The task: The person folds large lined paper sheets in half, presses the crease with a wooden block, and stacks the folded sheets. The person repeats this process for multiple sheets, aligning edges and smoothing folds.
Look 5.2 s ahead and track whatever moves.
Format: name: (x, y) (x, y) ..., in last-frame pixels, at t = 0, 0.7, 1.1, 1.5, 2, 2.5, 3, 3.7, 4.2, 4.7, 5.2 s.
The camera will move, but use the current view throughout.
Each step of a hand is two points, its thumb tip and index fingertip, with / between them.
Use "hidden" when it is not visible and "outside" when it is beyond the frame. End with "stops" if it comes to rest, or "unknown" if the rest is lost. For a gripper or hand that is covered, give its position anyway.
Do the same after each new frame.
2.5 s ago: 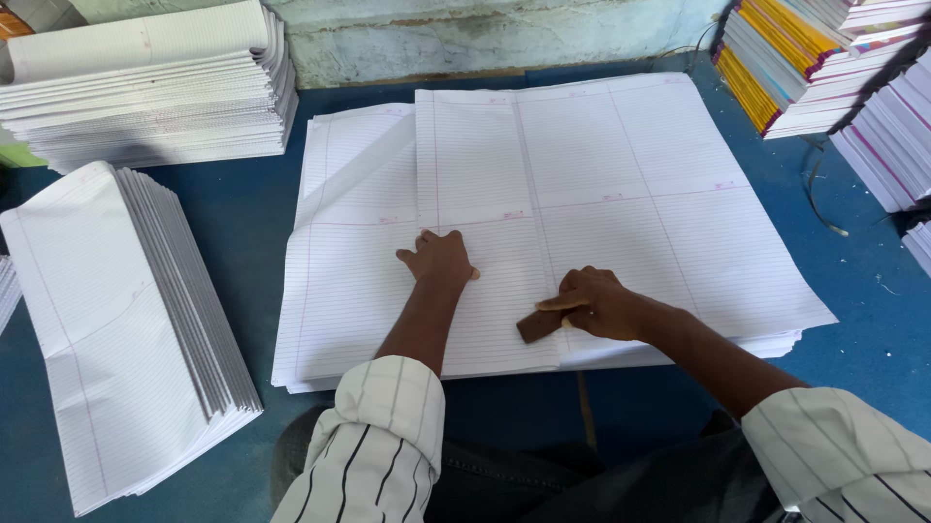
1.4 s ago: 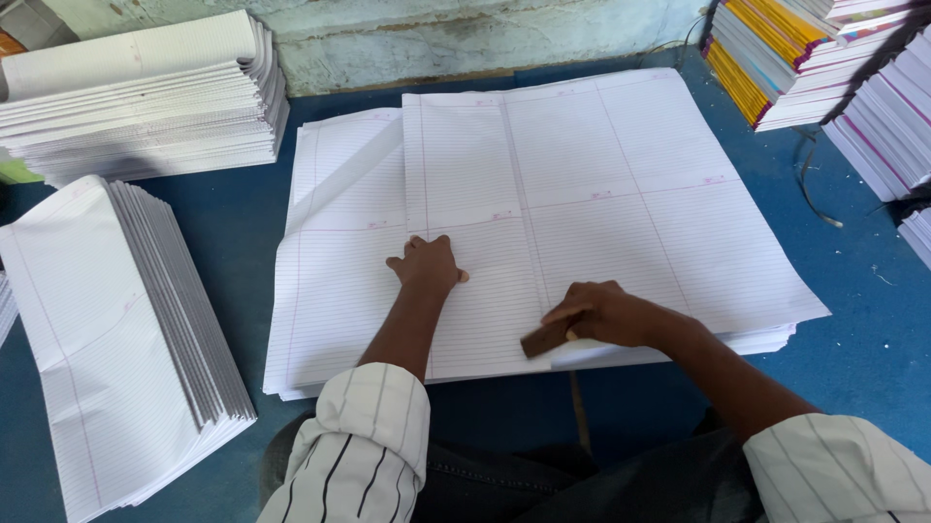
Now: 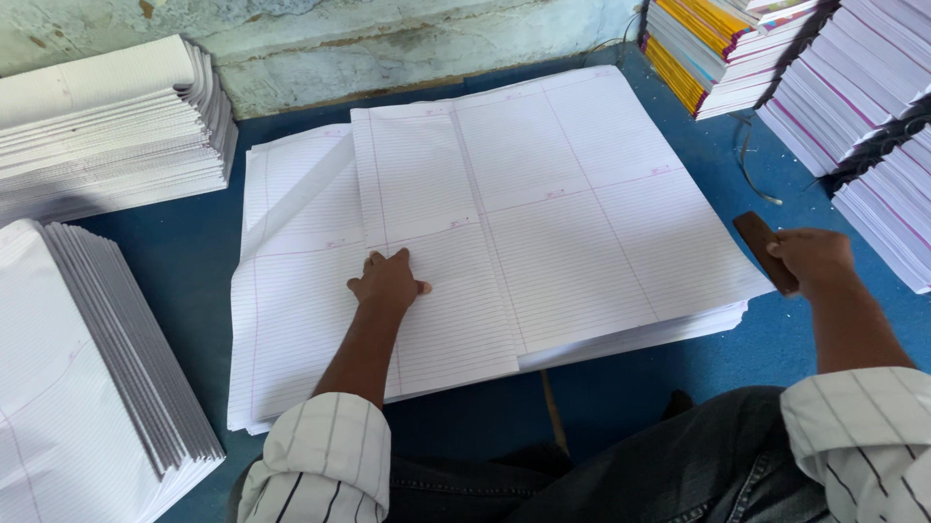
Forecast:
brown wooden block: (765, 251) (772, 324) stops
narrow folded lined paper bundle: (428, 235) (428, 235) (428, 235) (428, 235) (428, 235) (429, 231) (430, 230) (428, 227) (368, 210) (198, 240) (21, 315)
left hand: (431, 288)/(404, 261) (432, 290)/(404, 259) (432, 289)/(402, 254) (432, 288)/(400, 254) (424, 288)/(390, 268) (386, 300)/(366, 278) (402, 290)/(370, 277) (397, 286)/(386, 283) (329, 276)/(312, 260) (149, 325)/(150, 311) outside
right hand: (772, 249)/(777, 238) (764, 301)/(783, 313) (774, 248)/(779, 243) (683, 209)/(693, 195) (545, 255)/(551, 241) (490, 283)/(513, 261) (480, 277)/(489, 272) (475, 280)/(491, 265) (418, 272)/(435, 241) (251, 300)/(270, 259) (95, 390)/(108, 325)

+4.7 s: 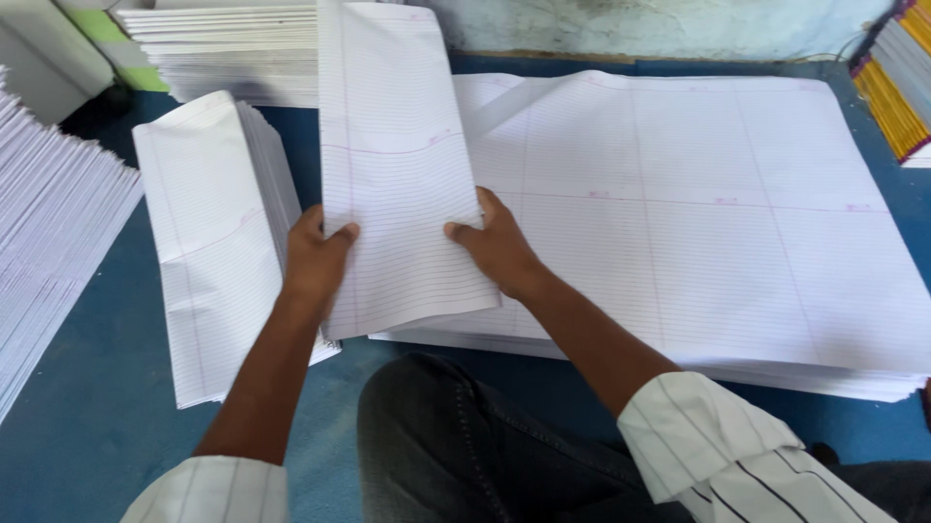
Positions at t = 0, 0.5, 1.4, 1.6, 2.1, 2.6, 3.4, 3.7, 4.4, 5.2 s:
narrow folded lined paper bundle: (399, 160) (252, 187) (220, 248) (219, 248) (225, 250) (225, 249) (237, 266) stops
left hand: (354, 223)/(352, 212) (212, 269)/(205, 249) (191, 325)/(181, 325) (202, 325)/(177, 324) (217, 349)/(165, 334) (199, 349)/(187, 343) (236, 309)/(179, 279) (310, 261)/(276, 222) (532, 285)/(519, 253) (547, 305)/(530, 275)
right hand: (447, 225)/(461, 194) (306, 265)/(317, 214) (274, 330)/(298, 272) (267, 328)/(293, 267) (272, 346)/(308, 281) (280, 331)/(299, 283) (291, 289)/(312, 244) (369, 249)/(378, 204) (575, 283)/(585, 259) (726, 311)/(742, 289)

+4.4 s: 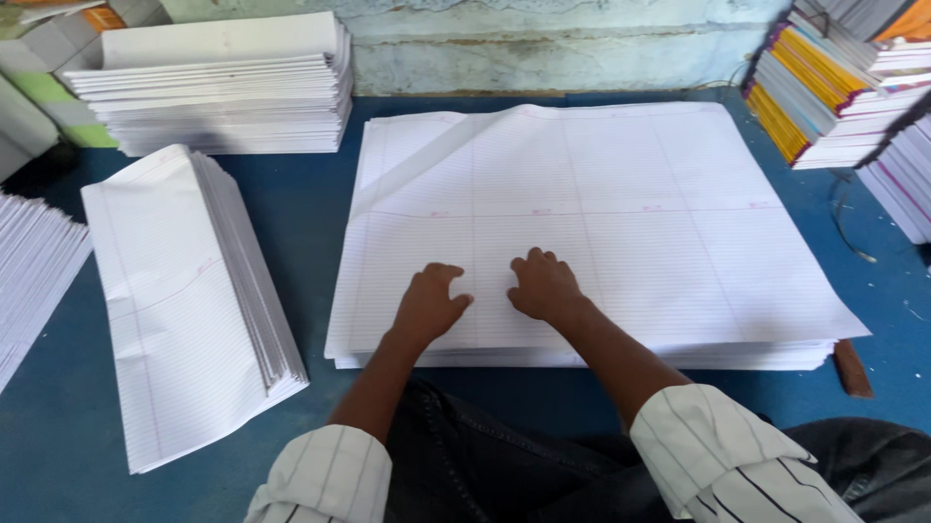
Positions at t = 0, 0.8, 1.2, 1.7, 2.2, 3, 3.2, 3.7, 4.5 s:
left hand: (473, 298)/(459, 270) (489, 316)/(472, 291) (486, 318)/(471, 293) (588, 329)/(596, 312) (699, 350)/(697, 321) (734, 343)/(733, 318) (734, 346)/(733, 319) (813, 347)/(795, 314) (822, 311)/(813, 318)
right hand: (513, 293)/(520, 271) (648, 305)/(661, 284) (713, 303)/(729, 293) (716, 299)/(733, 295) (763, 285)/(778, 288) (852, 304)/(860, 316) (854, 306)/(861, 316) (906, 249)/(869, 285) (882, 259)/(871, 296)

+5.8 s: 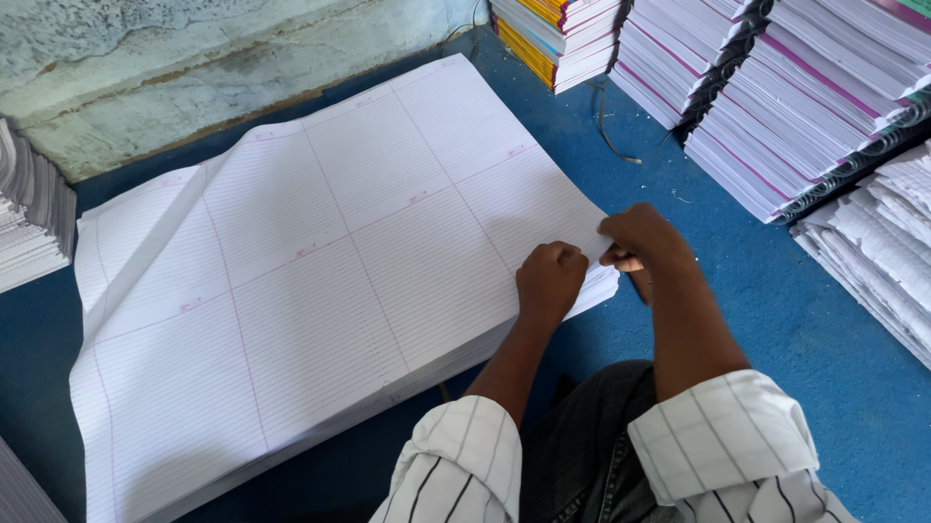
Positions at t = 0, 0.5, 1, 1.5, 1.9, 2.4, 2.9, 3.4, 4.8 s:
left hand: (577, 258)/(578, 259) (554, 227)/(547, 224) (512, 205)/(523, 211) (472, 183)/(492, 191) (457, 178)/(480, 184) (453, 177)/(477, 183) (484, 157)/(483, 172) (501, 163)/(490, 166) (515, 168)/(515, 166)
right hand: (600, 226)/(604, 243) (606, 242)/(629, 264) (590, 264)/(615, 278) (590, 278)/(608, 281) (592, 280)/(613, 283) (597, 281)/(609, 283) (595, 283)/(597, 285) stops

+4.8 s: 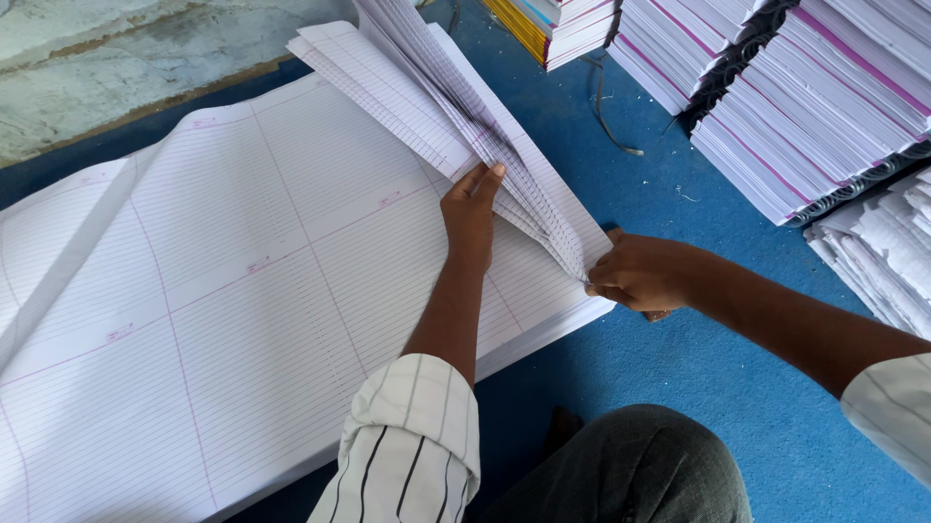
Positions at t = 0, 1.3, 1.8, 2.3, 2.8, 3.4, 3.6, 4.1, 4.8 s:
bunch of large lined paper sheets: (310, 244) (309, 244) (310, 242) (310, 241) (303, 241) (305, 238) (302, 235) (288, 251) (290, 252)
left hand: (502, 168)/(501, 162) (503, 170)/(501, 164) (495, 176)/(502, 188) (490, 168)/(496, 174) (477, 169)/(437, 162) (500, 190)/(507, 181) (492, 199)/(502, 199) (458, 189)/(463, 207) (339, 226)/(342, 236)
right hand: (592, 297)/(596, 299) (589, 298)/(597, 299) (594, 295)/(610, 292) (546, 177)/(550, 188) (562, 160)/(569, 178) (573, 188)/(577, 190) (567, 189)/(581, 192) (475, 212)/(488, 215) (350, 282)/(370, 267)

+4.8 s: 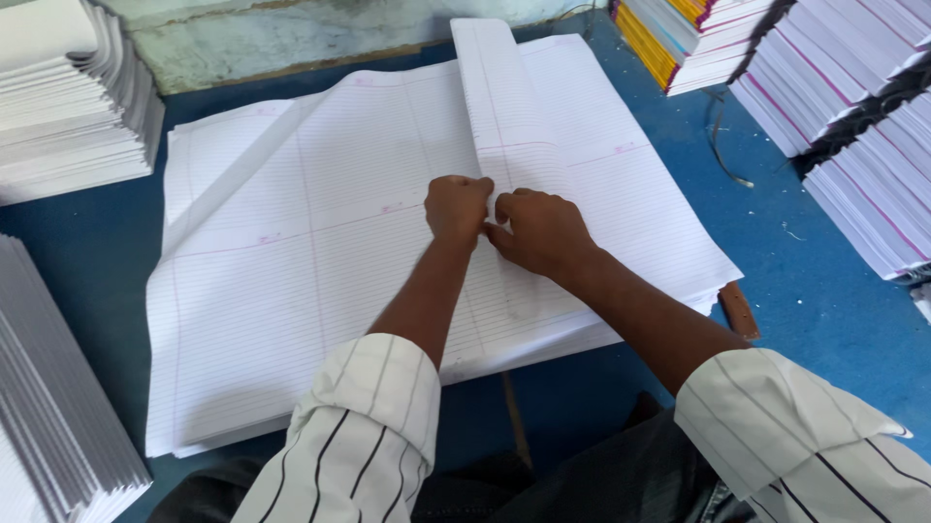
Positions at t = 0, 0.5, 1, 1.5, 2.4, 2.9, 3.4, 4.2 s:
bunch of large lined paper sheets: (444, 200) (436, 208) (374, 211) (336, 220) (291, 231) (283, 231) (288, 232) (299, 230)
left hand: (487, 187)/(485, 197) (370, 231)/(366, 240) (285, 262)/(279, 269) (230, 280)/(226, 284) (159, 293)/(154, 297) (150, 298)/(148, 304) (153, 295)/(155, 290) (191, 286)/(190, 277)
right hand: (492, 234)/(510, 226) (482, 227)/(505, 186) (435, 239)/(457, 187) (407, 240)/(431, 188) (379, 246)/(403, 193) (373, 247)/(398, 193) (391, 201)/(409, 175) (379, 229)/(389, 181)

